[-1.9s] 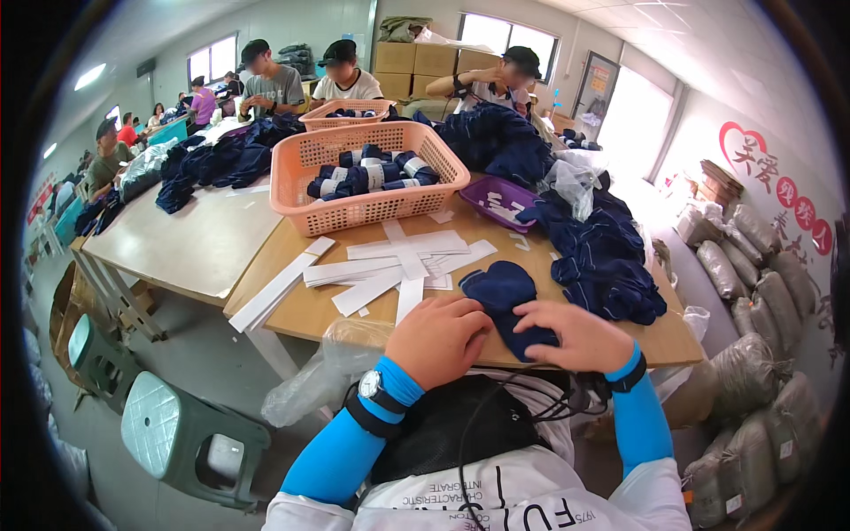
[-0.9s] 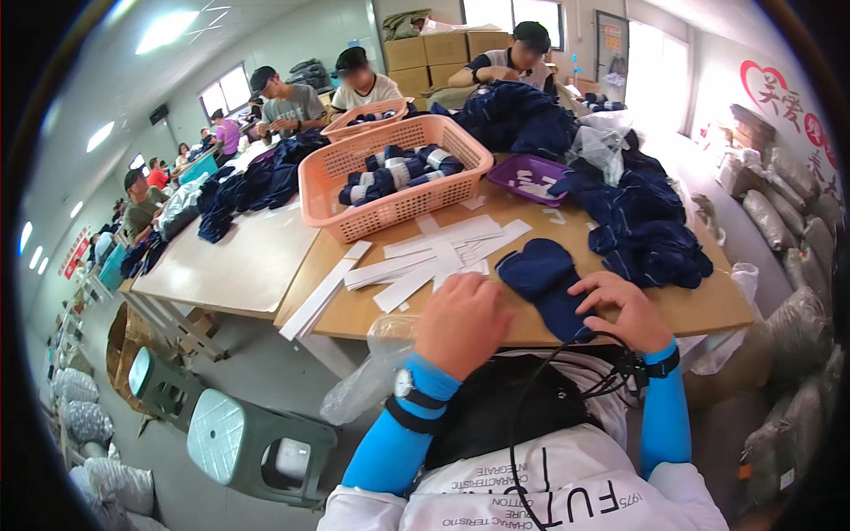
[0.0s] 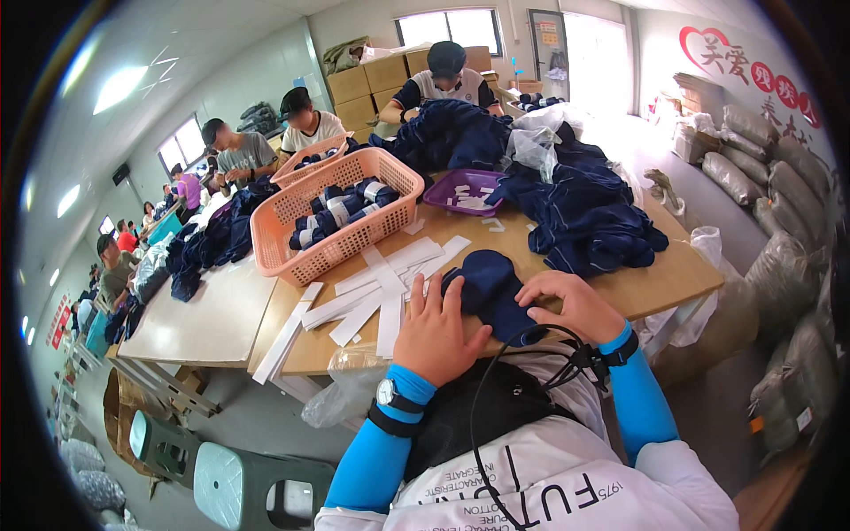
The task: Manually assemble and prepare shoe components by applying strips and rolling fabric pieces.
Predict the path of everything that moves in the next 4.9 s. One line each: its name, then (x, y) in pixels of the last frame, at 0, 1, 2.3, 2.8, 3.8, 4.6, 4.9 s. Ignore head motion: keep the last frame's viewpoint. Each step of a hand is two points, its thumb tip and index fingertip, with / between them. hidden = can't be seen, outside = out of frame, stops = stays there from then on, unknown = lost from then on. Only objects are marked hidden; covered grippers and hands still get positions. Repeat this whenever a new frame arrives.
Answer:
navy blue sock pair: (495, 293) (496, 295) (509, 301) (514, 304) (507, 306) stops
left hand: (482, 326)/(457, 281) (481, 330)/(460, 290) (503, 357)/(501, 302) (499, 354)/(496, 296) (484, 377)/(500, 347) (475, 401)/(495, 366) (462, 398)/(479, 366)
right hand: (532, 317)/(529, 305) (530, 315)/(525, 304) (555, 330)/(550, 322) (472, 259)/(472, 247) (477, 262)/(480, 255) stops

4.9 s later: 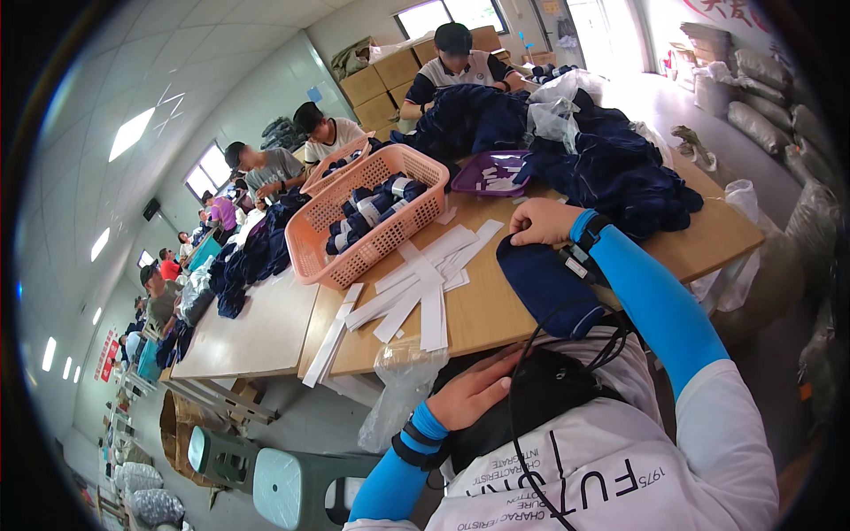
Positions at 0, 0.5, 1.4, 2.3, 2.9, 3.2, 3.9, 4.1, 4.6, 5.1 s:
navy blue sock pair: (547, 284) (542, 283) (558, 270) (556, 278) stops
left hand: (508, 385)/(524, 350) (506, 381)/(516, 350) (554, 329)/(537, 285) (551, 333)/(534, 279) (549, 329)/(536, 278) stops
right hand: (512, 245)/(516, 238) (508, 237)/(509, 229) (519, 219)/(518, 214) (526, 211)/(522, 196) (528, 196)/(513, 154) (552, 181)/(527, 126) (537, 184)/(528, 144) (534, 187)/(526, 164) (558, 129)/(573, 132) (572, 275)/(572, 255)

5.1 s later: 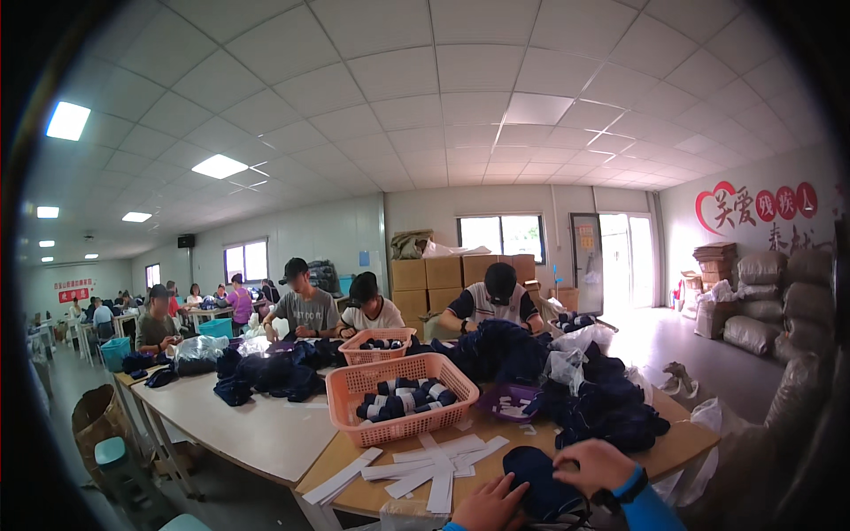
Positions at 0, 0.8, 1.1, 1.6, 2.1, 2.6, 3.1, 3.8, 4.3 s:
left hand: (523, 516)/(528, 481) (524, 517)/(525, 482) (522, 519)/(522, 478) (521, 523)/(529, 480) (539, 528)/(555, 505) (532, 523)/(544, 507) (527, 523)/(538, 510) (546, 520)/(547, 508) (544, 527)/(551, 513)
right hand: (554, 478)/(557, 465) (558, 511)/(553, 493) (560, 503)/(557, 491) (551, 495)/(547, 482) (530, 455)/(533, 444) (522, 451)/(524, 447) stops

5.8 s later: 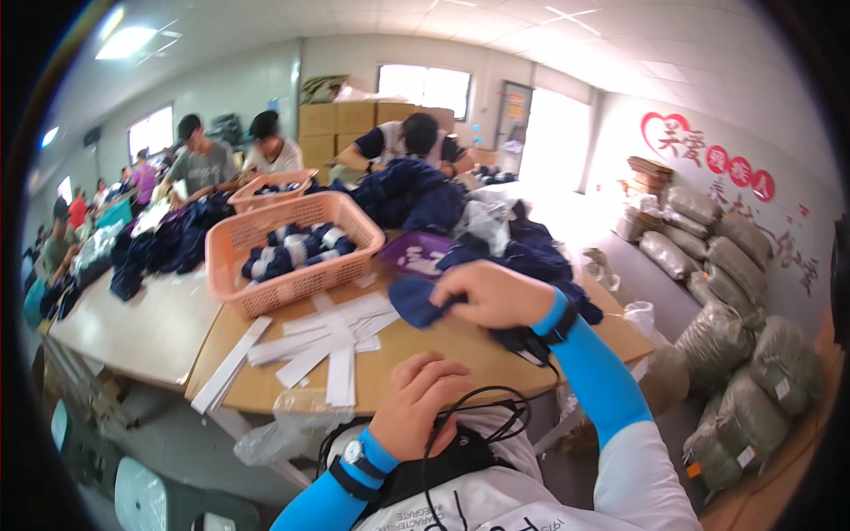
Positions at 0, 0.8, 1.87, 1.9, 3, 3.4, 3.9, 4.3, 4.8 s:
navy blue sock pair: (420, 300) (426, 318) (432, 350) (432, 349) (428, 348) stops
left hand: (445, 415)/(466, 381) (449, 417)/(464, 392) (451, 390)/(455, 353) (454, 391)/(458, 352) (462, 411)/(451, 356) (464, 445)/(480, 399) (449, 471)/(463, 430) (424, 488)/(436, 431) (412, 488)/(415, 434)
right hand: (456, 310)/(440, 301) (429, 308)/(424, 286) (489, 388)/(468, 358) (490, 385)/(471, 350) (470, 412)/(462, 371) (469, 411)/(462, 372) (474, 407)/(461, 366) (462, 413)/(451, 369) (464, 415)/(453, 370)

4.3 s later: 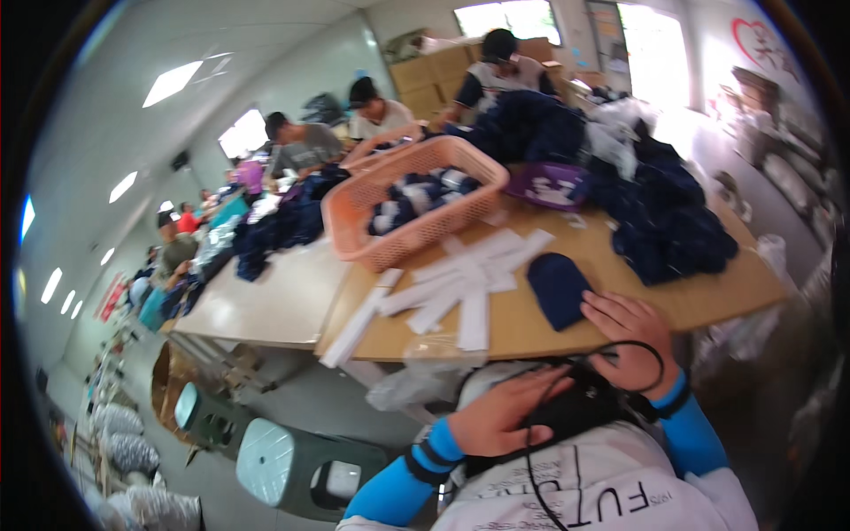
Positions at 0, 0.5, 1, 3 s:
left hand: (548, 438)/(569, 376) (537, 436)/(549, 378) (539, 448)/(553, 385) (591, 394)/(600, 384)
right hand: (598, 356)/(589, 308) (600, 358)/(591, 309) (596, 363)/(592, 309) (629, 342)/(617, 317)

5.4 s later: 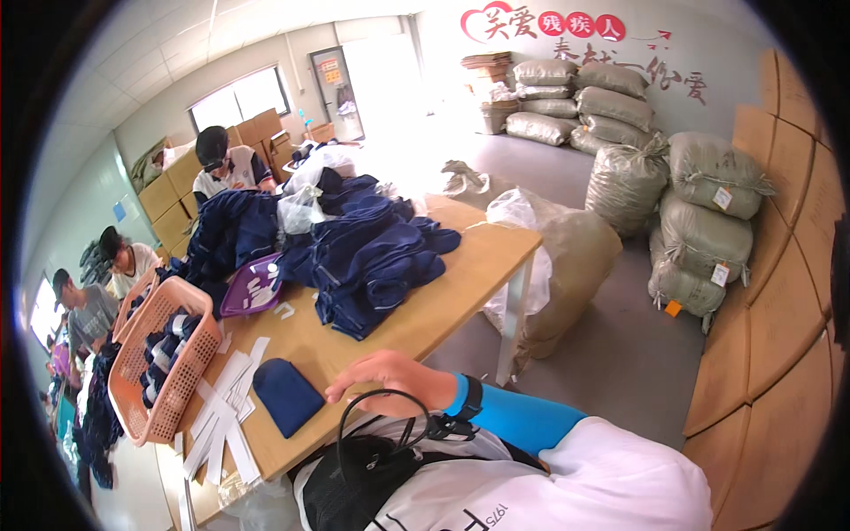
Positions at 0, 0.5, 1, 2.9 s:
right hand: (356, 407)/(332, 395) (357, 405)/(332, 396) (360, 411)/(337, 399) (525, 375)/(576, 293)

